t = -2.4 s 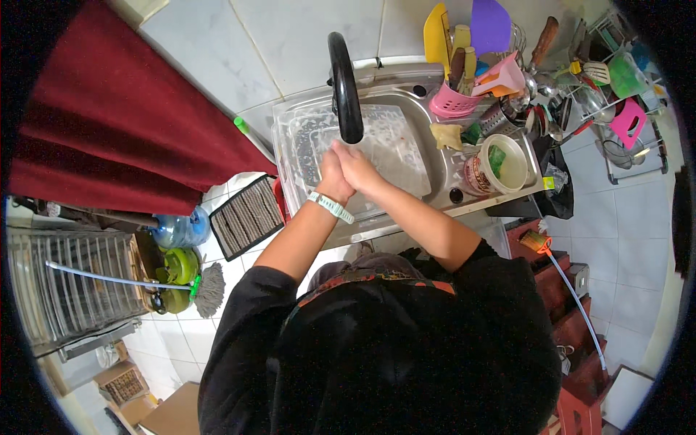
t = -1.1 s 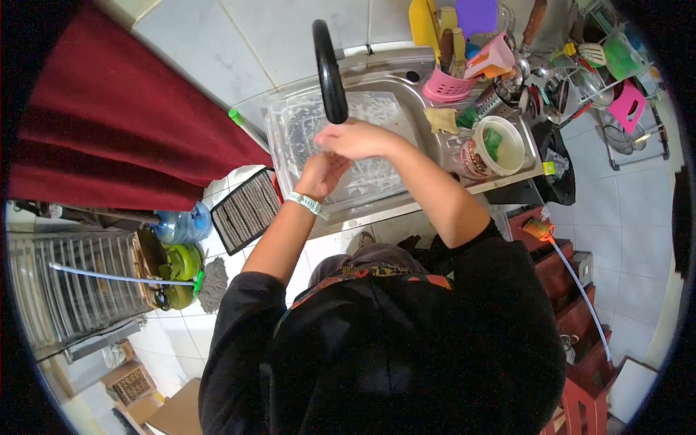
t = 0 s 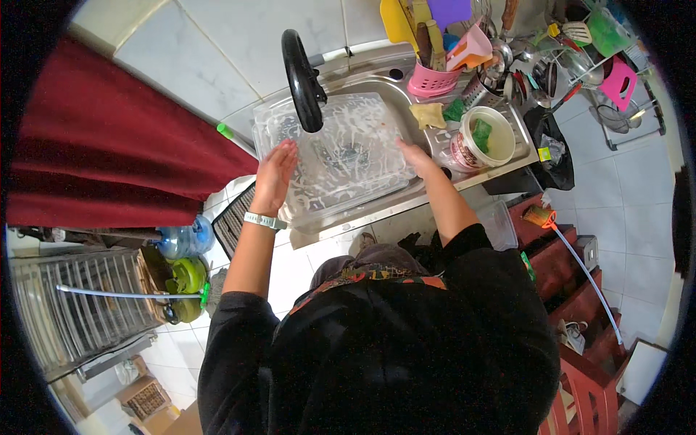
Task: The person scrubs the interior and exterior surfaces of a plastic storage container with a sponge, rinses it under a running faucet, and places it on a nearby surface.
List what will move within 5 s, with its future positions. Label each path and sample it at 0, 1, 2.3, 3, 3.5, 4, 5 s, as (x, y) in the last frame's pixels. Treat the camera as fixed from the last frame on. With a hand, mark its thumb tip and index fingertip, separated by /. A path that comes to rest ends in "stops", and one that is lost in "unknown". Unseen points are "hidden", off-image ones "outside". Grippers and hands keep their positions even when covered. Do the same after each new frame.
clear plastic storage container: (337, 152) (332, 162) (210, 221) (245, 183) (294, 190) (359, 164) (396, 160)
left hand: (284, 147)/(292, 141) (246, 165)/(259, 164) (130, 274)/(124, 256) (174, 226)/(181, 222) (211, 186)/(225, 186) (256, 164)/(275, 170) (319, 184)/(328, 176)
right hand: (392, 138)/(398, 144) (398, 136)/(396, 146) (317, 167)/(302, 164) (333, 159)/(334, 146) (387, 170)/(387, 161) (456, 146)/(451, 147) (463, 131)/(465, 120)

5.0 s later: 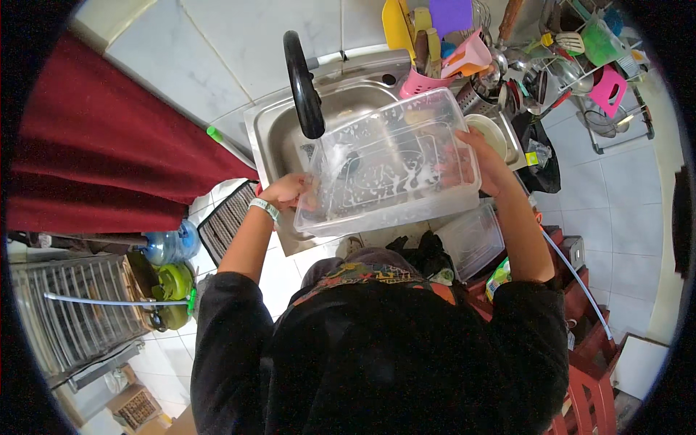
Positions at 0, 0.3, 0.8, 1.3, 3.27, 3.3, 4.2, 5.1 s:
clear plastic storage container: (389, 165) (384, 149) (382, 132) (394, 128) (390, 163) (389, 167) (312, 186) (310, 149)
left hand: (311, 188)/(319, 181) (312, 177)/(312, 171) (346, 173)/(344, 168) (326, 165)/(336, 166) (295, 180)/(306, 183) (290, 180)/(301, 185) (196, 160)/(210, 170) (238, 192)/(234, 163)
right hand: (460, 138)/(459, 127) (450, 151)/(463, 120) (412, 181)/(447, 134) (437, 153)/(472, 127) (474, 129)/(471, 120) (473, 129)/(469, 122) (414, 165)/(401, 173) (380, 145)/(382, 132)

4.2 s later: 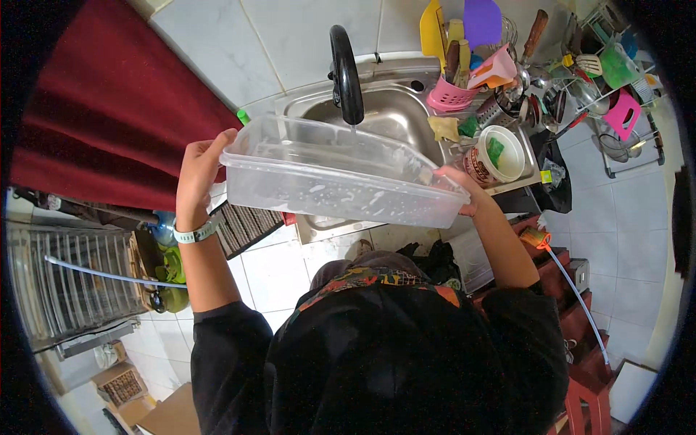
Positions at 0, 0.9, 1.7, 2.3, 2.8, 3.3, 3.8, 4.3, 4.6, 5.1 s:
clear plastic storage container: (339, 174) (337, 142) (295, 151) (300, 148) (313, 144) (319, 153) (317, 155) (359, 164) (375, 159) (385, 160)
left hand: (230, 132)/(242, 145) (263, 172)/(263, 145) (261, 187)/(250, 184) (302, 196)/(289, 192) (332, 183)/(307, 180) (335, 161)/(315, 158) (300, 145)/(289, 148) (318, 145)/(315, 150) (322, 138)/(312, 146) (328, 140)/(319, 154)
right hand: (437, 167)/(423, 175) (404, 148)/(407, 135) (359, 157)/(357, 155) (329, 156)/(327, 154) (330, 155)/(327, 154) (348, 154)/(344, 154) (364, 191)/(357, 179) (376, 154)/(374, 142) (357, 143)/(353, 135) (367, 146)/(371, 136)

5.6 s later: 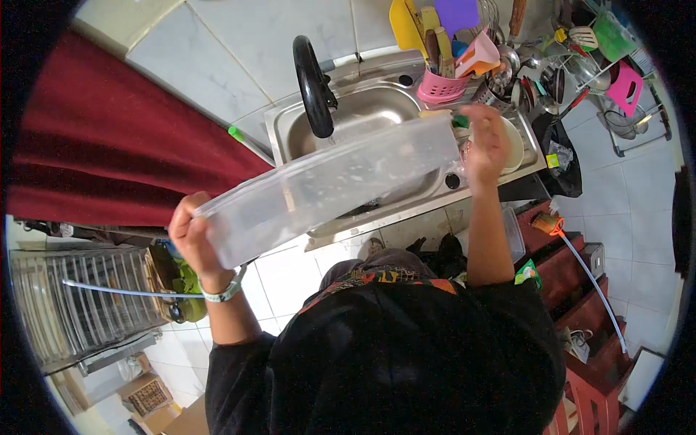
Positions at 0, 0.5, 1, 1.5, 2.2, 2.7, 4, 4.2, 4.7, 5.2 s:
clear plastic storage container: (332, 183) (300, 225) (227, 206) (274, 189) (281, 192) (323, 176) (361, 145) (365, 148) (358, 147) (357, 149)
left hand: (198, 216)/(206, 222) (148, 278)/(157, 272) (140, 289)/(145, 279) (173, 206)/(186, 197) (191, 190)/(202, 177) (241, 170)/(253, 167) (283, 140)/(271, 129) (312, 150)/(264, 125) (269, 147)/(271, 151) (290, 143)/(310, 139)
right hand: (464, 117)/(461, 110) (397, 148)/(378, 143) (347, 150)/(338, 150) (358, 142)/(343, 148) (362, 148)/(355, 157) (406, 145)/(400, 152) (467, 135)/(451, 133) (470, 137)/(455, 135) (466, 138)/(457, 134) (465, 142)/(459, 138)

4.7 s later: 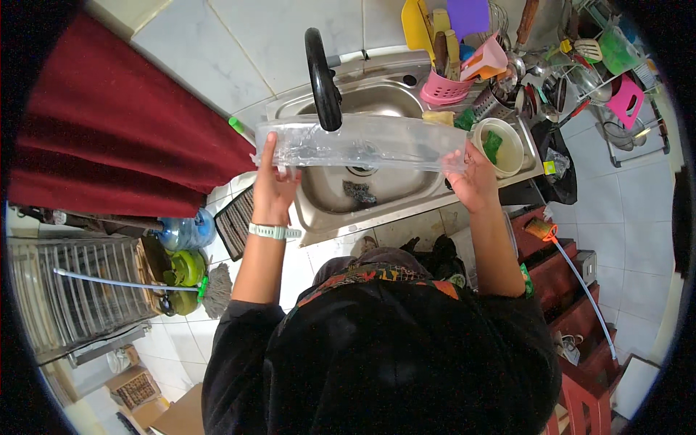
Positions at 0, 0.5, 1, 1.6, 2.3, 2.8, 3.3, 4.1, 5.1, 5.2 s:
clear plastic storage container: (361, 144) (361, 145) (360, 144) (362, 145) (365, 165) (405, 150) (420, 140) (377, 166) (271, 169) (265, 169)
left hand: (271, 138)/(272, 143) (293, 135)/(313, 133) (290, 138)/(307, 139) (302, 145)/(311, 144) (277, 178)/(290, 172) (308, 147)/(329, 153) (328, 149)/(332, 153) (277, 180)/(285, 177) (194, 197)/(201, 185) (187, 197)/(196, 185)
right hand: (469, 140)/(460, 136) (468, 144)/(461, 140) (469, 144)/(462, 138) (467, 149)/(460, 144) (463, 168)/(457, 164) (502, 165)/(484, 155) (495, 178)/(479, 182) (485, 175)/(469, 174) (353, 143)/(342, 156) (344, 147)/(338, 157)

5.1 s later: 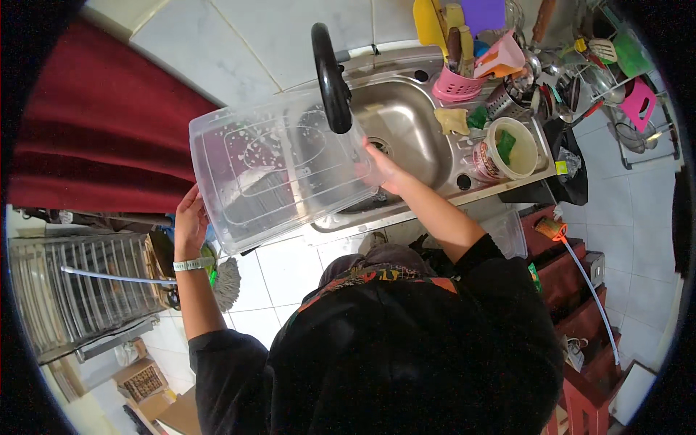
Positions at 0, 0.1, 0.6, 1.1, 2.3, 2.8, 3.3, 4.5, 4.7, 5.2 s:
clear plastic storage container: (281, 165) (274, 166) (247, 176) (208, 183) (297, 218) (359, 198) (397, 181) (383, 164) (359, 157) (371, 141)
left hand: (201, 194)/(208, 181) (195, 194)/(203, 181) (167, 213)/(183, 201) (152, 267)/(167, 259) (176, 222)/(202, 214) (242, 189)/(267, 186) (290, 177)/(310, 173) (296, 175)/(308, 150) (279, 181)/(286, 159) (295, 179)/(293, 154)
right hand: (365, 140)/(354, 153) (355, 143)/(349, 153) (340, 158)/(347, 148) (366, 166)/(370, 157) (364, 163)/(368, 151) (449, 142)/(434, 135) (491, 124)/(475, 131) (481, 135)/(473, 130) (443, 127)/(438, 123) (446, 105)/(441, 100)

